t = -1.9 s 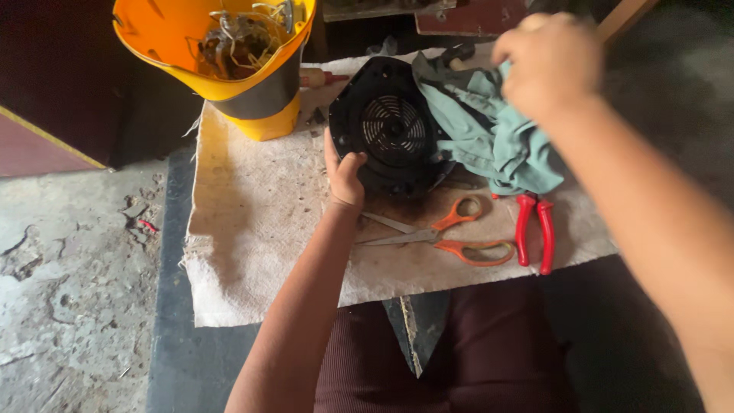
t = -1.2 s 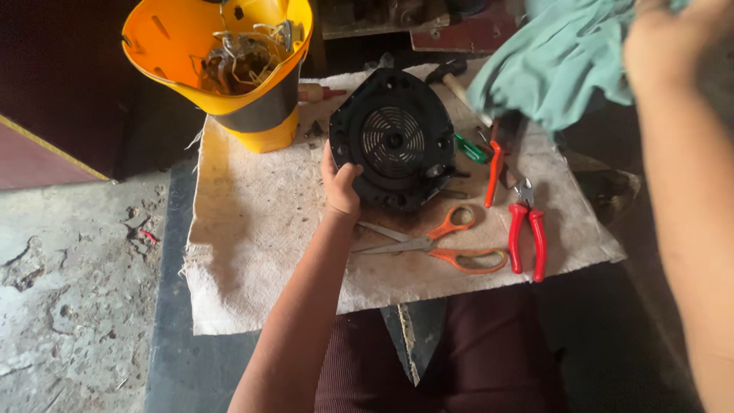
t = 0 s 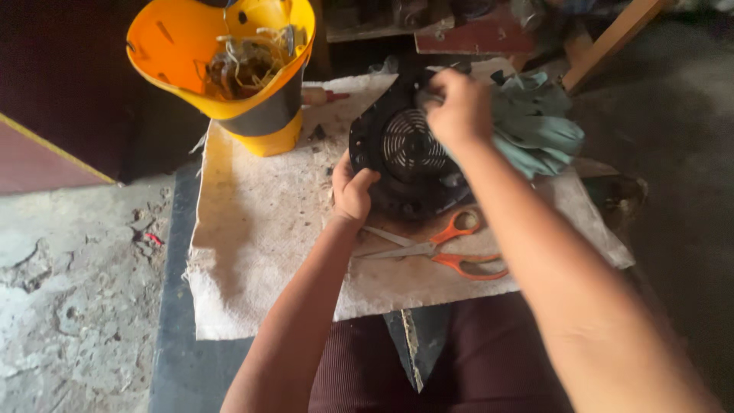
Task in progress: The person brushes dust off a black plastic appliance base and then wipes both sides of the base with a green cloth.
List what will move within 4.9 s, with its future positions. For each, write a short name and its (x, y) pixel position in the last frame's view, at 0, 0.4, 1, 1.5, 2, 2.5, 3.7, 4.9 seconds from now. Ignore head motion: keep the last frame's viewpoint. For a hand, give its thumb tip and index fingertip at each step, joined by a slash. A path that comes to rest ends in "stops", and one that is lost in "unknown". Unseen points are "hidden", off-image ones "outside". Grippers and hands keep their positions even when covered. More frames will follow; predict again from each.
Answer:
black plastic appliance base: (408, 143) (402, 150) (402, 145) (393, 141) (394, 145) (390, 150) (395, 139) (391, 161)
green cloth: (528, 126) (508, 126) (520, 126) (504, 122) (507, 121) (501, 125) (497, 134) (498, 135)
left hand: (371, 172)/(371, 146) (367, 176)/(369, 151) (365, 174)/(361, 142) (362, 174)/(359, 143) (359, 176)/(356, 142) (359, 173)/(357, 141) (357, 173)/(346, 136) (351, 192)/(372, 162)
right hand: (426, 105)/(424, 95) (406, 130)/(400, 123) (460, 144)/(449, 135) (369, 163)/(366, 154) (415, 145)/(414, 138) (416, 156)/(400, 146) (504, 127)/(506, 123) (550, 122)/(538, 117)

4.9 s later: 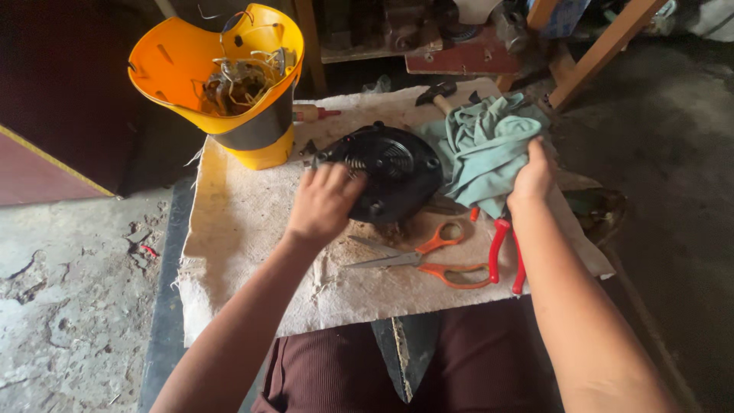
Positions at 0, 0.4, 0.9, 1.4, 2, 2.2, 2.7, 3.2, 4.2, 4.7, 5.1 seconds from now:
black plastic appliance base: (382, 172) (374, 174) (385, 167) (358, 133) (363, 150) (367, 155) (377, 150) stops
left hand: (344, 201)/(364, 173) (312, 193)/(292, 163) (356, 162)/(328, 149) (312, 155)/(308, 148) (323, 155)/(307, 151) (342, 157)/(311, 150) (373, 170)/(355, 127) (376, 172)/(373, 141) stops
right hand: (535, 137)/(525, 132) (500, 148)/(500, 153) (471, 160)/(474, 151) (469, 164)/(478, 150) (449, 226)/(428, 196) (443, 180)/(437, 159) (406, 173)/(396, 165) (399, 172)/(397, 164) (395, 182)/(392, 174) (425, 132)/(431, 125) (401, 129)/(411, 118)

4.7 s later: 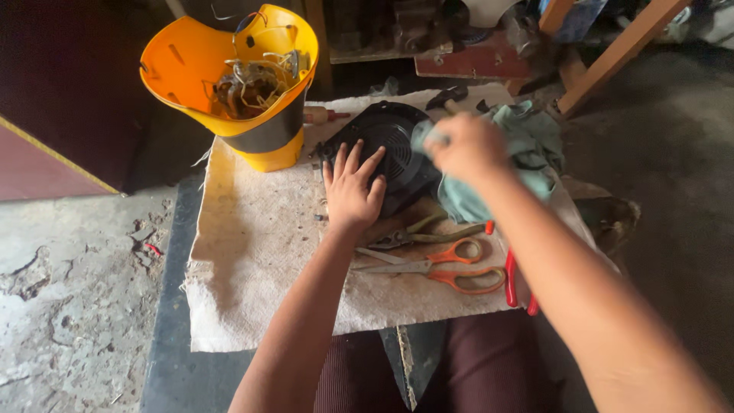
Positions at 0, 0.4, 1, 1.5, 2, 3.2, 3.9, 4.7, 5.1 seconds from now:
right hand: (437, 139)/(444, 131) (412, 135)/(423, 123) (412, 130)/(429, 116) (417, 132)/(434, 116) (398, 181)/(406, 173) (407, 204)/(405, 197) (444, 168)/(444, 156) (430, 184)/(428, 171) (424, 192)/(422, 179)

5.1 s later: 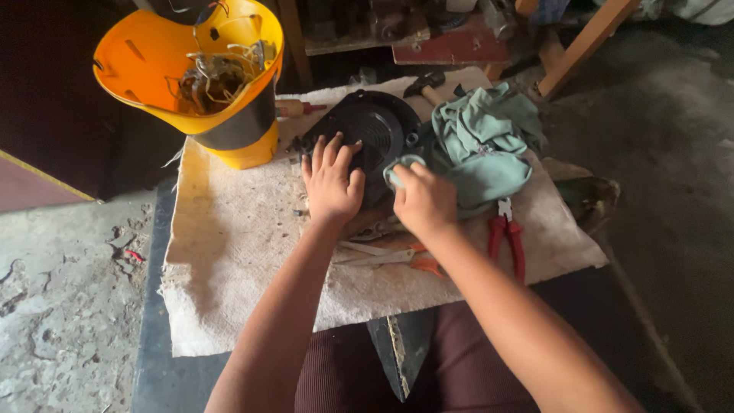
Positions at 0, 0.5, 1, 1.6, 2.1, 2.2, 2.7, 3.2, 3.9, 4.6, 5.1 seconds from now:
black plastic appliance base: (364, 143) (364, 144) (367, 145) (362, 145) (362, 145) (361, 145) (365, 144) (358, 151) (356, 162) stops
left hand: (358, 173)/(356, 145) (358, 173)/(356, 144) (360, 174)/(358, 145) (360, 174)/(358, 145) (361, 174)/(357, 145) (361, 173)/(358, 144) (366, 172)/(359, 143) (367, 166)/(342, 135) (386, 185)/(383, 166) (380, 176)/(378, 172) (382, 178)/(380, 174)
right hand: (403, 183)/(400, 170) (407, 177)/(404, 166) (413, 175)/(415, 163) (414, 120)/(432, 113) (413, 120)/(427, 126) (411, 115)/(430, 122) (420, 117)/(426, 123) (428, 143)/(433, 151) (415, 153)/(421, 144) (414, 151)/(417, 144) (415, 137)/(421, 133)

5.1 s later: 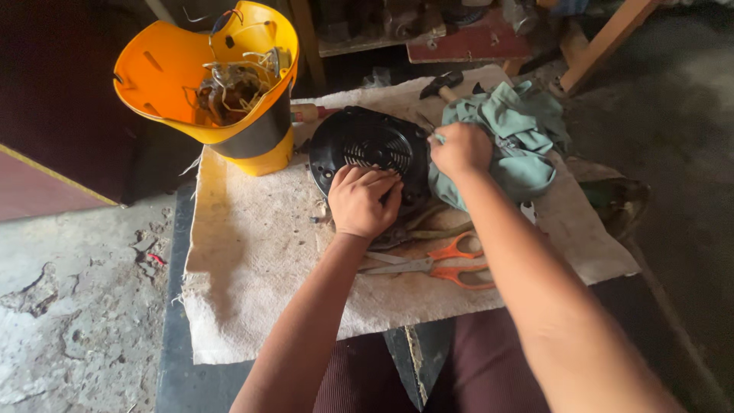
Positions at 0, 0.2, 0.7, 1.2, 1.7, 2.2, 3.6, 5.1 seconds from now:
black plastic appliance base: (370, 164) (370, 164) (368, 164) (372, 165) (370, 166) (370, 166) (367, 156) (368, 123)
left hand: (398, 182)/(396, 179) (397, 181)/(394, 180) (396, 181)/(393, 177) (398, 183)/(397, 178) (398, 183)/(395, 178) (397, 181)/(393, 180) (396, 181)/(392, 178) (375, 160)/(362, 153)
right hand: (431, 139)/(436, 135) (428, 154)/(432, 146) (422, 156)/(428, 148) (430, 140)/(436, 138) (404, 150)/(411, 143) (411, 166)/(416, 166) (440, 124)/(445, 123) (427, 132)/(435, 128)

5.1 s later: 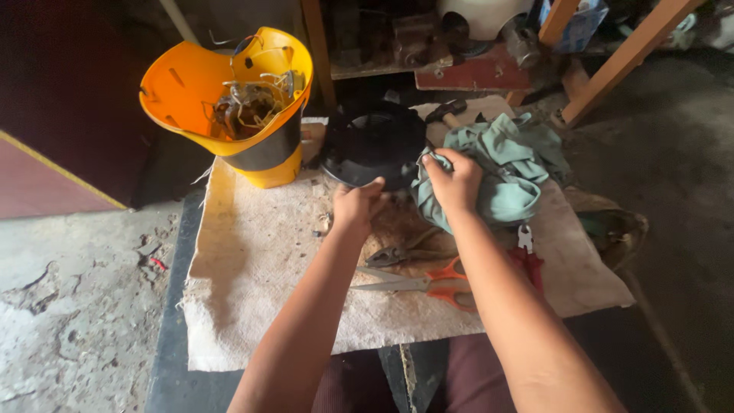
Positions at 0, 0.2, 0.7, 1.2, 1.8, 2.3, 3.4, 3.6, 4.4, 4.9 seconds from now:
left hand: (378, 181)/(366, 173) (383, 176)/(386, 180) (359, 178)/(340, 177) (353, 165)/(333, 167) (359, 167)/(339, 162) (360, 171)/(343, 163) (361, 172)/(342, 162) (360, 172)/(341, 163) (361, 173)/(340, 162) (359, 170)/(342, 168)
right hand: (429, 157)/(437, 153) (417, 166)/(423, 158) (405, 188)/(411, 181) (423, 166)/(428, 162) (393, 188)/(391, 179) (394, 180)/(394, 170) (398, 167)/(399, 158) (387, 187)/(384, 178) (402, 166)/(407, 156) (411, 163)/(415, 153)

